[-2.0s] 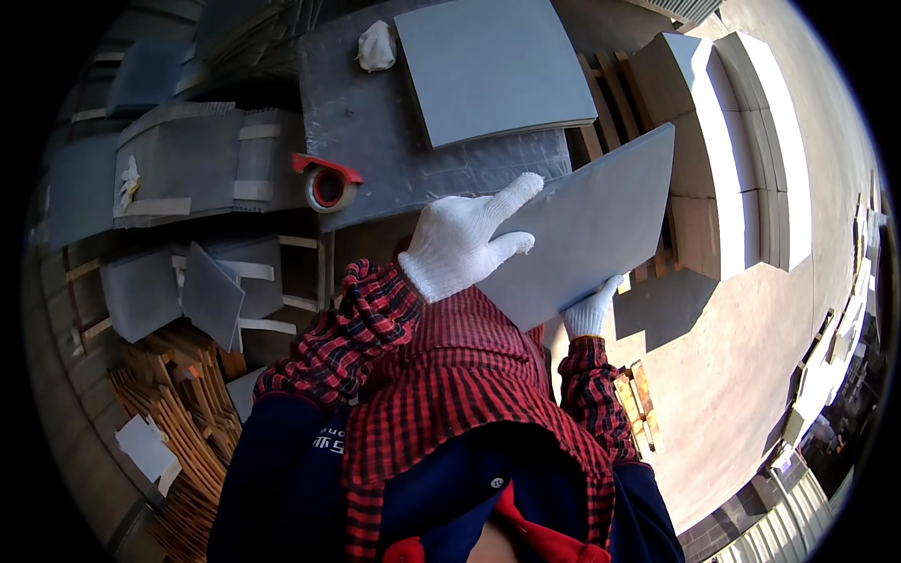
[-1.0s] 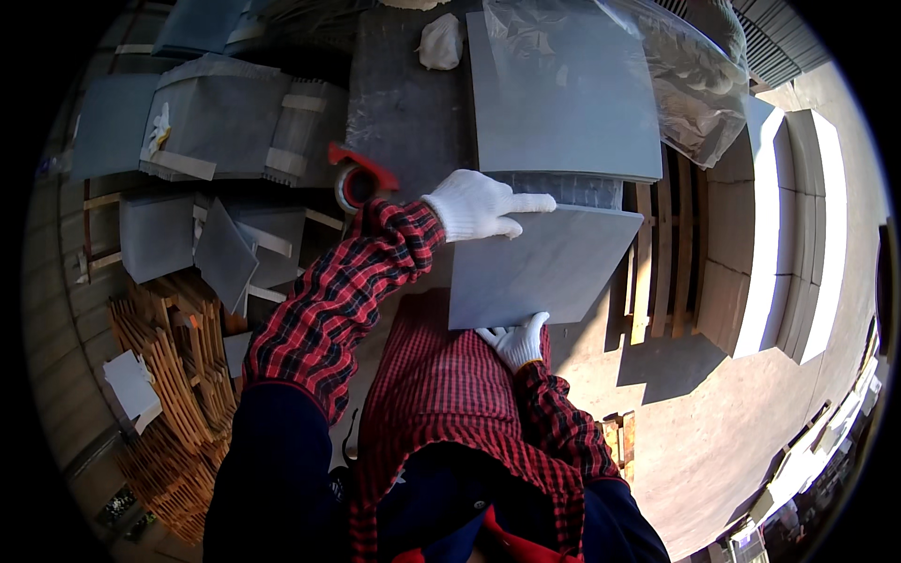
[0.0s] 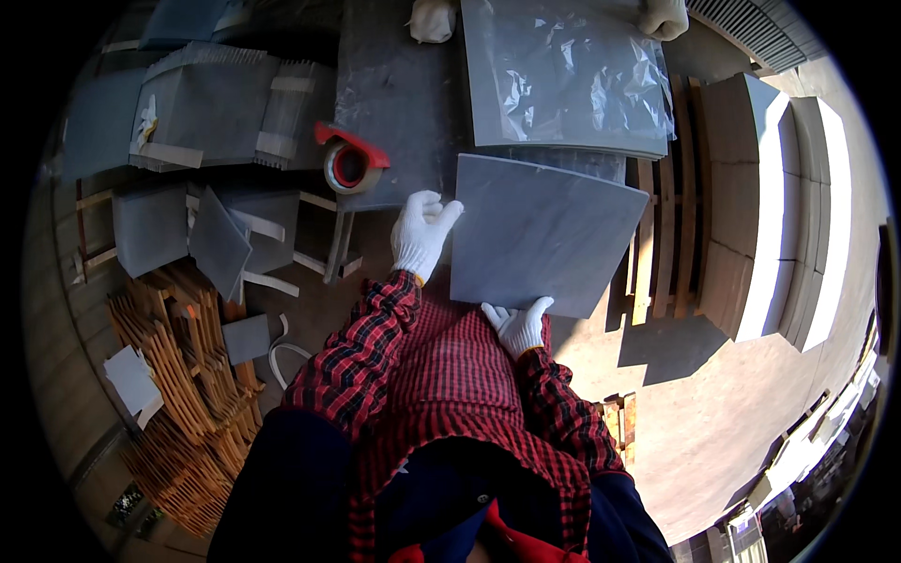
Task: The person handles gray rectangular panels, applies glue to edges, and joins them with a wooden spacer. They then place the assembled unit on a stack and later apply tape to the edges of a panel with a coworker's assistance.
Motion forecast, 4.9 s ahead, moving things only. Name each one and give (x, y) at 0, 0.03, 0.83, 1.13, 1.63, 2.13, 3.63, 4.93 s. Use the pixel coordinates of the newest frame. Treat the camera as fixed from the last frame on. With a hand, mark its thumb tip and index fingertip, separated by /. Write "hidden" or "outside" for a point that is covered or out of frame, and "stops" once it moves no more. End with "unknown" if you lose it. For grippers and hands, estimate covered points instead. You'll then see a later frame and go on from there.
gray square panel: (542, 232) (542, 232) (539, 243) (533, 251) (531, 245) (548, 237) (263, 325) (164, 307)
left hand: (458, 208)/(434, 199) (461, 213)/(438, 207) (483, 223)/(463, 247) (484, 225)/(461, 247) (482, 222)/(462, 244) (486, 223)/(468, 244) (248, 366)/(268, 364) (158, 331)/(176, 329)
right hand: (553, 292)/(515, 292) (553, 292)/(515, 291) (565, 239)/(577, 215) (541, 198)/(542, 158) (550, 189)/(548, 159) (634, 222)/(633, 221) (266, 270)/(289, 264) (149, 272)/(157, 259)

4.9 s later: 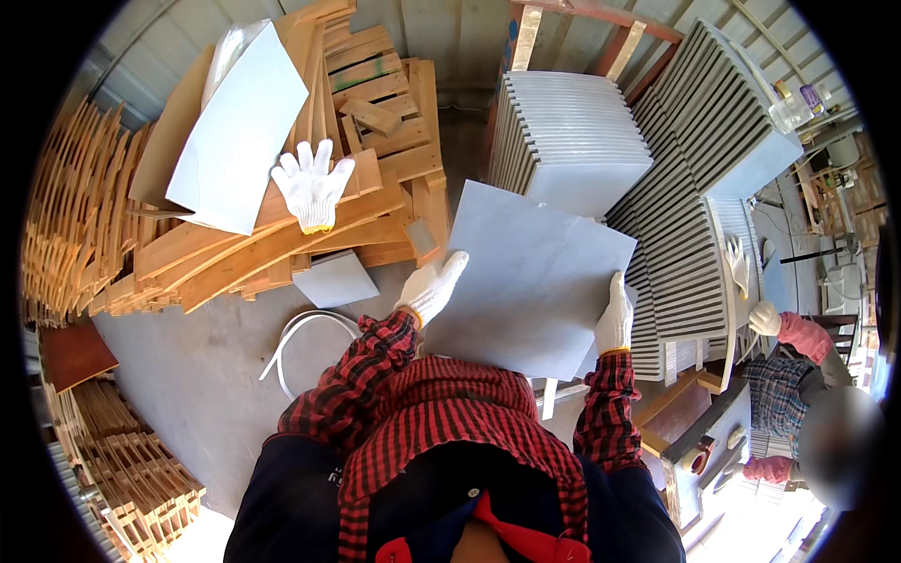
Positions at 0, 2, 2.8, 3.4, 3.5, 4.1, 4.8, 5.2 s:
gray square panel: (528, 279) (555, 185) (558, 182) (562, 183) (562, 183) (558, 181) stops
thin flat applicator stick: hidden hidden hidden outside outside outside (595, 109) (579, 119)
left hand: (465, 256)/(451, 275) (540, 126)/(545, 121) (545, 134)/(551, 125) (544, 136)/(551, 125) (544, 136)/(551, 125) (543, 134)/(549, 124) stops
right hand: (616, 280)/(612, 273) (640, 136)/(636, 145) outside outside outside outside (620, 109)/(610, 113) (603, 114)/(593, 120)

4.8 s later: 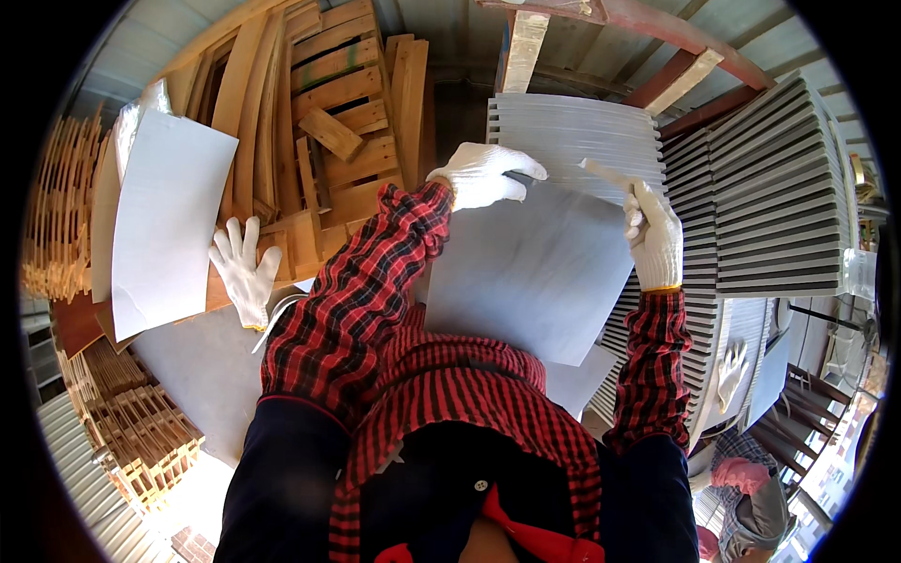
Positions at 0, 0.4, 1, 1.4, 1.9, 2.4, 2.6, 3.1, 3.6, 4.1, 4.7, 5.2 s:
thin flat applicator stick: (608, 173) (581, 186) (571, 185) (572, 183) (569, 186) (569, 187) (568, 185) (593, 181) outside (618, 135) (561, 189) (572, 193)
right hand: (646, 182)/(628, 185) (617, 188)/(602, 188) (610, 189)/(596, 186) (610, 189)/(597, 185) (606, 191)/(593, 188) (603, 190)/(591, 186) (607, 190)/(594, 187) (632, 190)/(616, 188) (673, 6)/(659, 2) (658, 145)/(643, 142) (595, 195)/(587, 190) (609, 203)/(600, 199)

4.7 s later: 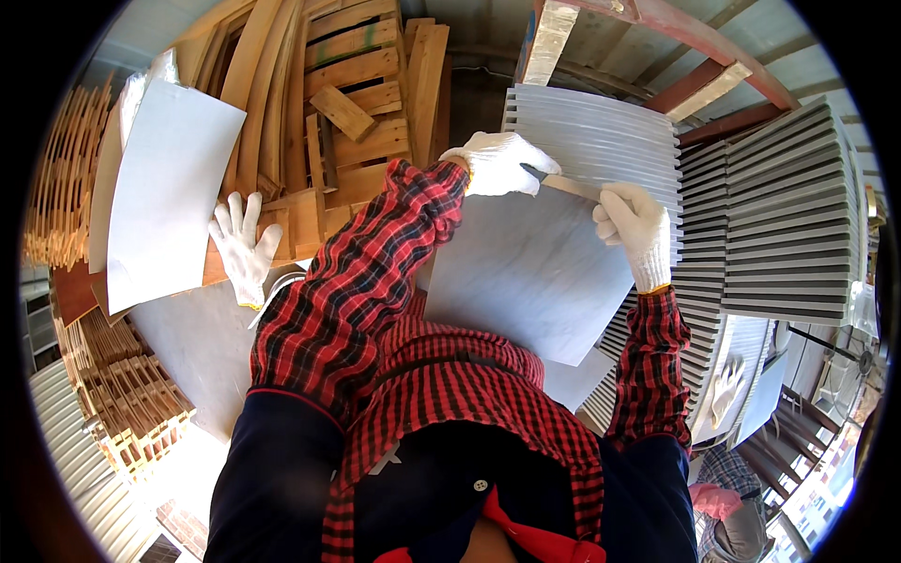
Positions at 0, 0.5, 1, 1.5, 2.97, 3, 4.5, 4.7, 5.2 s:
thin flat applicator stick: (574, 187) (585, 192) (586, 194) (625, 181) (579, 205) (578, 205) outside outside hidden
right hand: (608, 196)/(601, 191) (623, 206)/(613, 201) (621, 207)/(613, 202) (657, 193)/(648, 189) (607, 227)/(598, 221) (607, 227)/(598, 221) outside outside outside

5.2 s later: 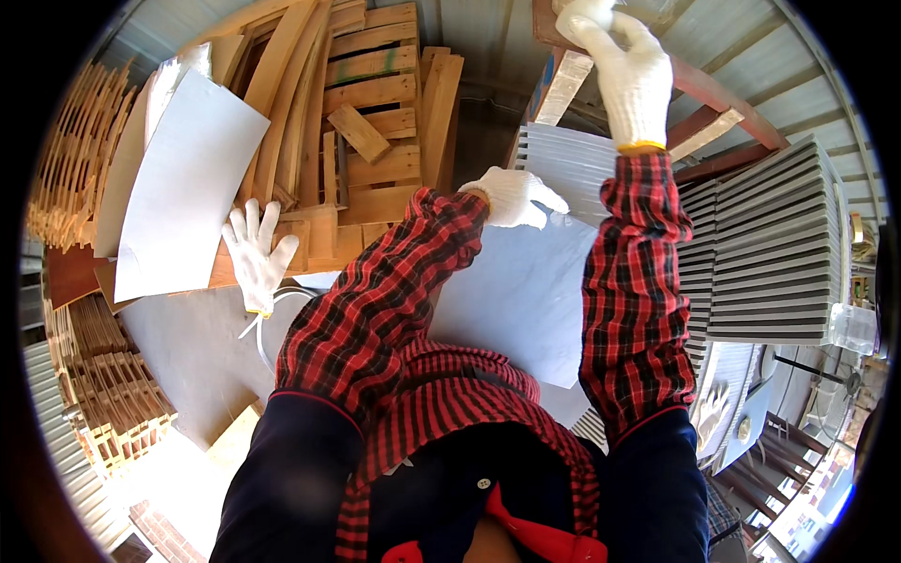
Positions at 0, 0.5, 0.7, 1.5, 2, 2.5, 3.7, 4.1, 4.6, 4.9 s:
small white glue bottle: (580, 20) (598, 261) (592, 257) (583, 246) (583, 245) (583, 244) (582, 241) (587, 245) (580, 244) (578, 245)
right hand: (583, 27)/(604, 21) (600, 267)/(599, 252) (596, 263)/(593, 252) (589, 248)/(587, 246) (590, 244)/(587, 242) (591, 243)/(588, 243) (589, 237)/(587, 241) (594, 241)/(592, 244) (585, 240)/(583, 246) (583, 242)/(582, 245)

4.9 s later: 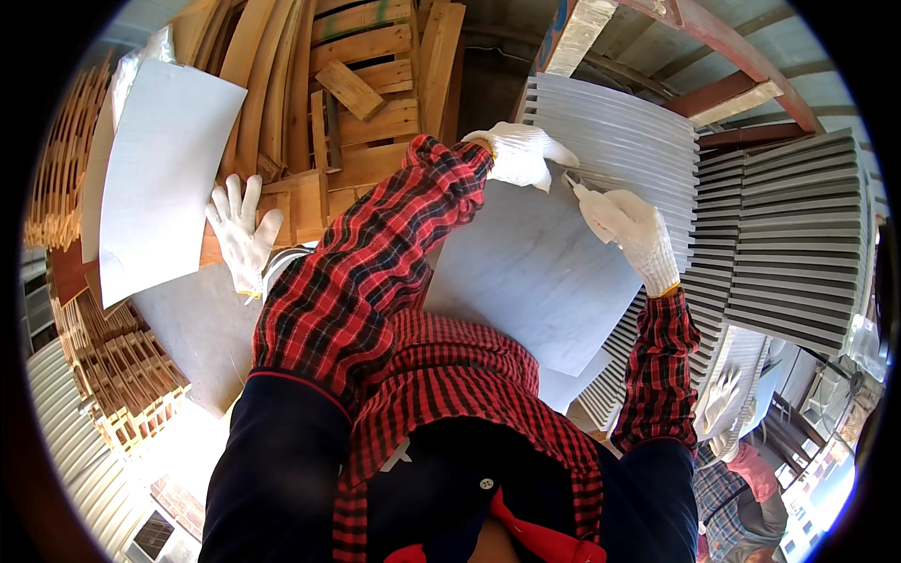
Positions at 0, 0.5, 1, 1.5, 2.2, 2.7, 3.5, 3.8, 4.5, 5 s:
thin flat applicator stick: hidden hidden hidden hidden hidden outside outside outside (608, 175) (595, 177)
small white glue bottle: (594, 210) (594, 209) (601, 209) (632, 198) (667, 157) (661, 151) stops
left hand: (538, 182)/(563, 162) (538, 181)/(564, 161) (538, 182)/(564, 163) (536, 178)/(569, 152) (537, 170)/(571, 143) (533, 171)/(544, 139) stops
right hand: (600, 206)/(598, 209) (598, 202)/(596, 208) (606, 203)/(602, 210) (636, 197)/(631, 190) (653, 154)/(671, 149) (727, 35)/(743, 35) outside outside (642, 189)/(630, 182) (626, 192)/(621, 183)

